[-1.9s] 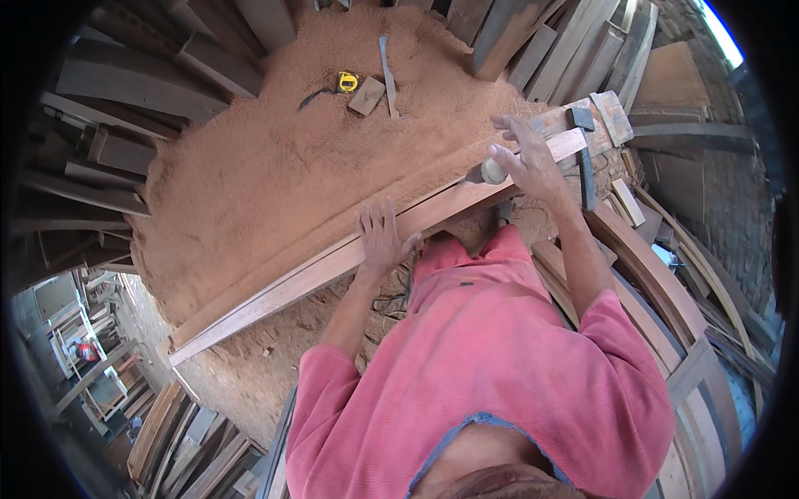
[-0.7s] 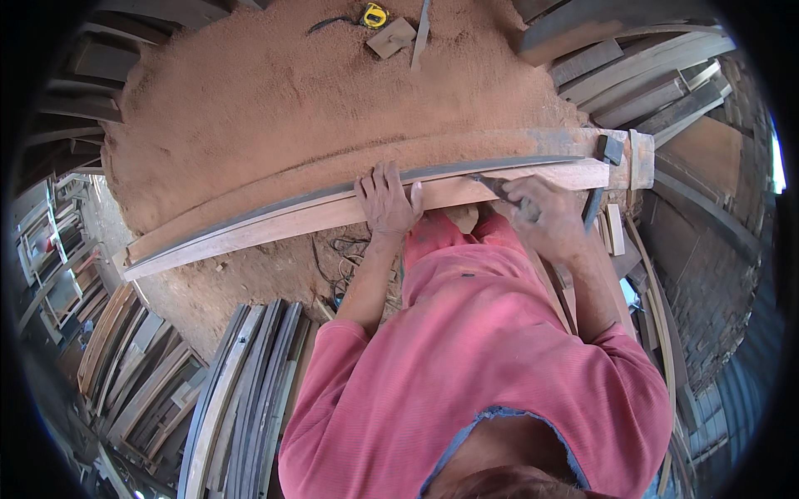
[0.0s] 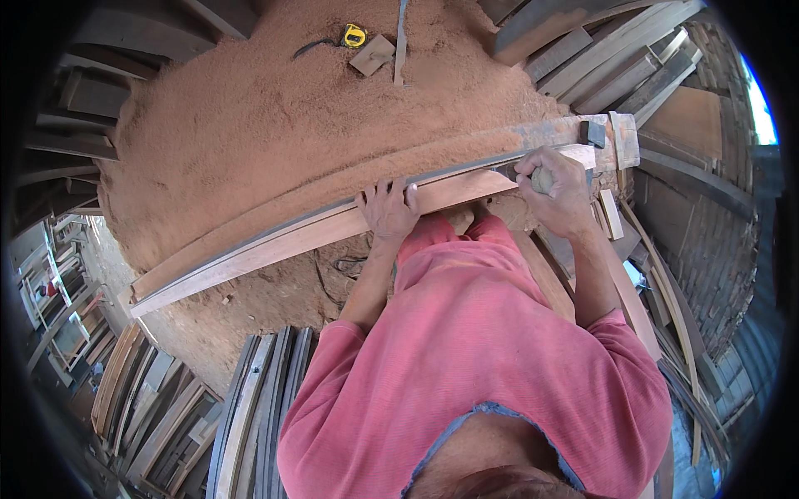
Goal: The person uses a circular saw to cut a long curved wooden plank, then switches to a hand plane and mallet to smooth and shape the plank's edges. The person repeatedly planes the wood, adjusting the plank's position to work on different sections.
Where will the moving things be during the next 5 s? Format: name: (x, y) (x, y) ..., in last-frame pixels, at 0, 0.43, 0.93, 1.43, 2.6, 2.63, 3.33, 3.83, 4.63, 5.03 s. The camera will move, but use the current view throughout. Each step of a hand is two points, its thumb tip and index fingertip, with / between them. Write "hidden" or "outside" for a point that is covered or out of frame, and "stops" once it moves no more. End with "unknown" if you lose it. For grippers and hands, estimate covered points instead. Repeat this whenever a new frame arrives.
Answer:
chisel with pale worn handle: (531, 178) (524, 177) (533, 181) (531, 183) (530, 175) (530, 170) (557, 128) (553, 163) (598, 232) (356, 201)
dark-handled hatchet-style hammer: (592, 141) (592, 141) (592, 141) (592, 141) (592, 141) (592, 141) (592, 141) (592, 141) (592, 141) (582, 160)
long reddish wooden plank: (356, 218) (353, 217) (351, 216) (351, 216) (361, 206) (361, 206) (376, 214) (366, 211) (350, 212) (337, 205)
left hand: (412, 188)/(401, 182) (412, 188)/(401, 184) (411, 187)/(401, 183) (410, 187)/(400, 183) (522, 171)/(519, 157) (520, 169)/(518, 155) (536, 142)/(533, 133) (534, 172)/(533, 161) (586, 228)/(603, 210) (346, 166)/(333, 159)
right hand: (528, 179)/(531, 173) (518, 175)/(520, 167) (523, 178)/(525, 170) (519, 179)/(522, 170) (549, 147)/(555, 135) (547, 147)/(552, 136) (547, 153)/(549, 142) (546, 154)/(548, 144) (547, 148)/(560, 130) (587, 176)/(602, 169)

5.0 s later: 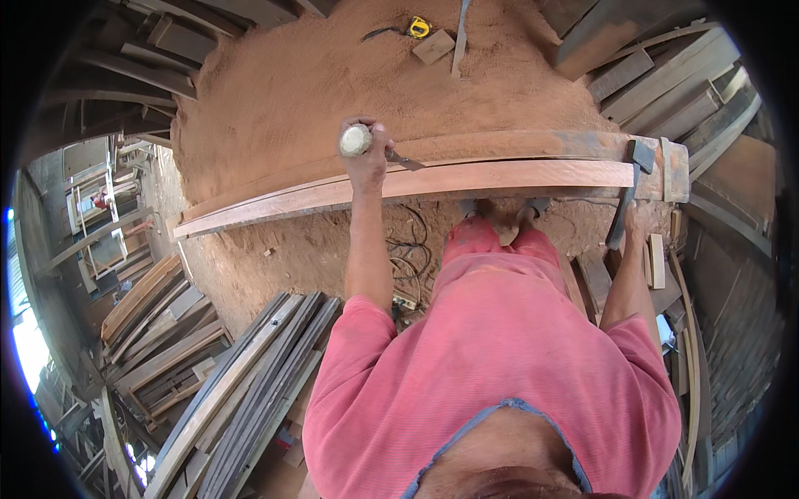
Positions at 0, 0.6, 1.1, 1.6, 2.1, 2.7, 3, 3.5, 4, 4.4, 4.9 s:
chisel with pale worn handle: (372, 147) (372, 150) (397, 170) (383, 177) (385, 174) (391, 174) (391, 174) (391, 174) (393, 165) (367, 141) (367, 174)
dark-handled hatchet-style hammer: (630, 186) (637, 190) (708, 196) (432, 164) (454, 167) (635, 223) (642, 190) (620, 184) stops
long reddish wooden plank: (399, 183) (399, 183) (399, 183) (399, 183) (399, 183) (422, 164) (419, 170) (398, 191) (386, 177) (375, 185) (358, 181)
left hand: (381, 128)/(370, 120) (396, 138)/(389, 128) (424, 152)/(421, 142) (428, 153)/(418, 132) (431, 153)/(418, 127) (327, 174)/(304, 199) (330, 174)/(338, 177) (323, 188)/(326, 197) (318, 175)/(345, 186) (324, 175)/(346, 195) (328, 174)/(349, 192)
right hand: (632, 203)/(649, 199) (625, 204)/(624, 211) (676, 156)/(681, 139) (453, 194)/(460, 173) (463, 196)/(474, 176) (629, 207)/(627, 215) (633, 178)/(643, 184) (633, 166)/(635, 160) (395, 160)/(398, 149) (377, 155)/(385, 147) (379, 176)/(382, 167)

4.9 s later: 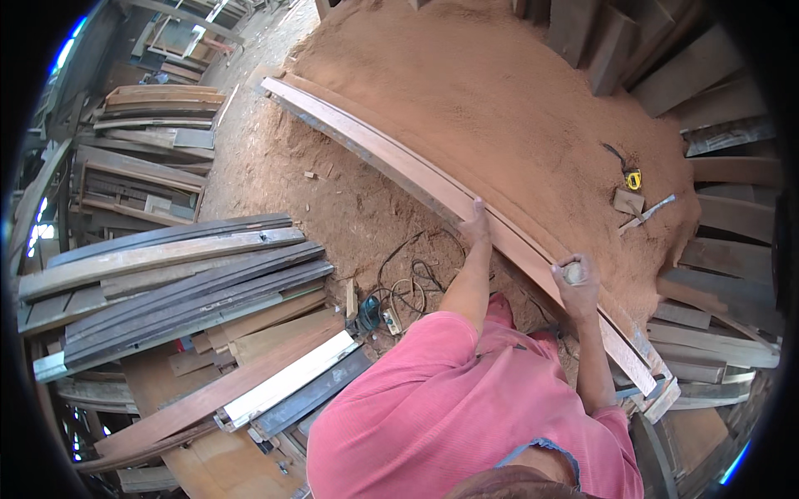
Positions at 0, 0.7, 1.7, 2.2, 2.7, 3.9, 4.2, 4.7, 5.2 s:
chisel with pale worn handle: (573, 272) (541, 249) (601, 305) (598, 306) (596, 301) (591, 298) (611, 302) (608, 291) (605, 314)
long reddish wooden plank: (481, 220) (485, 229) (501, 239) (506, 240) (510, 247) (505, 237) (511, 245) stops
left hand: (479, 197)/(469, 222) (483, 204)/(472, 226) (471, 192)/(468, 217) (481, 198)/(439, 207) (507, 270)/(520, 229) (519, 253)/(541, 242) (515, 252)/(537, 240) (513, 262)/(536, 263) (513, 258)/(537, 262)
right hand: (557, 269)/(567, 266) (529, 252)/(538, 244) (597, 309)/(604, 302) (594, 313)/(593, 307) (590, 313)/(584, 303) (585, 310)/(591, 313) (609, 300)/(613, 304) (609, 294)/(605, 301) (610, 316)/(610, 320)

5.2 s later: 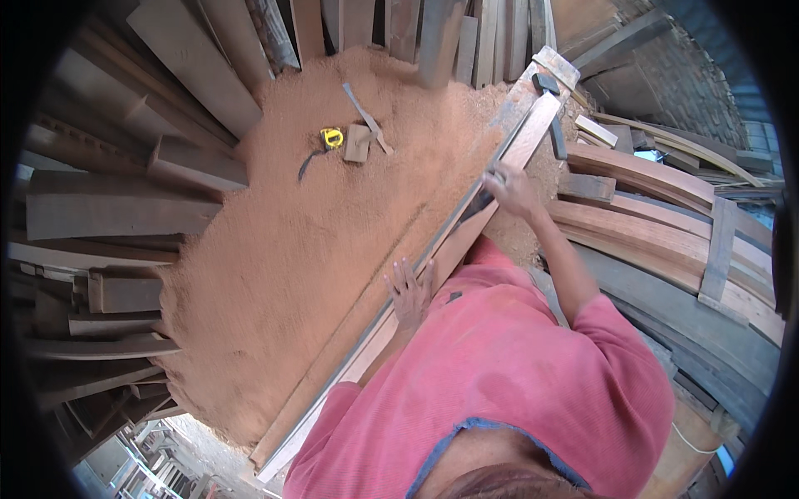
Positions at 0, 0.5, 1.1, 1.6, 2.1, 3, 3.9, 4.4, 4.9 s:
chisel with pale worn handle: (484, 195) (452, 239) (482, 191) (485, 182) (464, 214) (465, 203) (392, 280) (432, 281) (427, 273)
long reddish wooden plank: (418, 292) (412, 286) (404, 293) (404, 297) (399, 292) (420, 256) (398, 289) stops
left hand: (426, 284)/(429, 261) (421, 278)/(410, 257) (410, 286)/(401, 289) (409, 280)/(401, 283) (410, 275)/(392, 264) (471, 203)/(463, 202) (391, 254)/(369, 261) (446, 276)/(402, 292) (440, 272)/(397, 283)
right hand: (485, 182)/(488, 177) (449, 241)/(454, 229) (485, 176)/(488, 174) (488, 154)/(490, 155) (459, 221)/(463, 212) (489, 189)/(483, 175) (520, 58)/(517, 52) (540, 125)/(545, 134) (557, 109)/(561, 114)

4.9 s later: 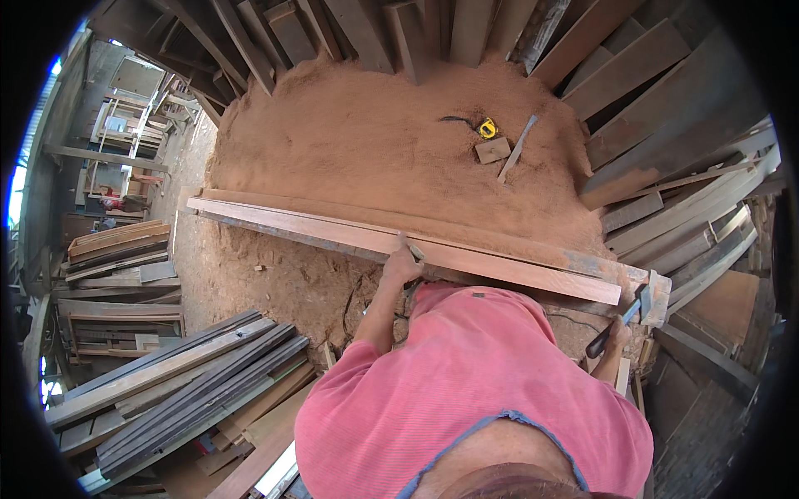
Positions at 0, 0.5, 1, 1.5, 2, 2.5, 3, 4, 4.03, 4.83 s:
chisel with pale worn handle: (415, 253) (385, 251) (263, 274) (198, 263) (177, 204) stops
dark-handled hatchet-style hammer: (623, 319) (629, 195) (303, 180) (210, 178) (194, 173) (193, 164) (171, 164) (236, 186) (233, 186) (248, 173)
long reddish wooden plank: (406, 248) (406, 248) (406, 248) (406, 248) (406, 248) (406, 248) (406, 248) (406, 248) (406, 248) (253, 220)
left hand: (420, 263)/(396, 233) (396, 257)/(391, 249) (282, 266)/(278, 259) (211, 246)/(208, 244) (190, 192)/(190, 192) (186, 188)/(185, 187) (187, 194)/(187, 193) (208, 214)/(206, 225) (210, 214)/(210, 226) (228, 208)/(226, 223)
right hand: (616, 314)/(615, 323) (594, 196)/(599, 198) (300, 165)/(311, 155) (215, 184)/(213, 166) (185, 186)/(191, 178) (178, 180)/(184, 173) (159, 183)/(162, 181) (213, 192)/(221, 187) (210, 192)/(218, 186) (218, 174)/(225, 167)

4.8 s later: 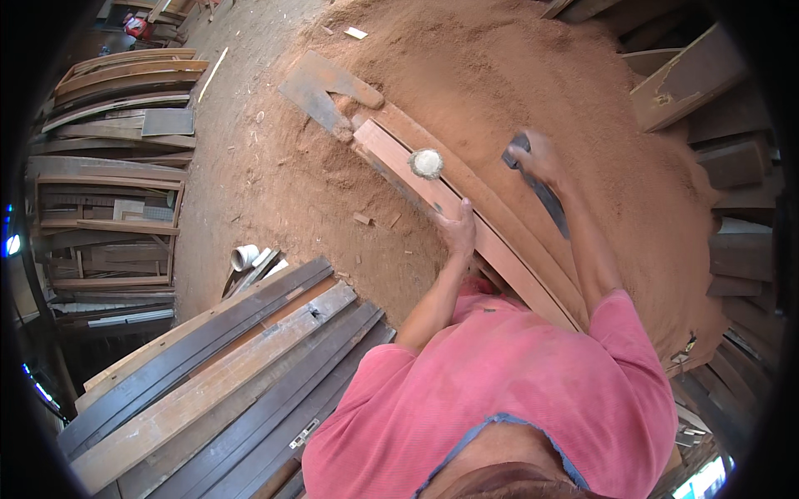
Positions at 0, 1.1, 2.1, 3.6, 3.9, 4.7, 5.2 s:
chisel with pale worn handle: (426, 163) (459, 134) (488, 228) (549, 284) (561, 266) (552, 292) (581, 325)
long reddish wooden plank: (537, 296) (532, 307) (538, 302) (546, 313) (548, 317) (547, 313) (553, 317)
left hand: (464, 201)/(427, 204) (472, 210)/(425, 220) (446, 206)/(428, 205) (476, 202)/(435, 210) (475, 209)/(437, 216) (469, 202)/(428, 205) (474, 204)/(437, 207)
right hand: (507, 150)/(514, 136) (438, 115)/(443, 115) (468, 229)/(478, 220) (544, 286)/(548, 278) (557, 272)/(562, 267) (553, 299)/(552, 289) (585, 336)/(587, 330)

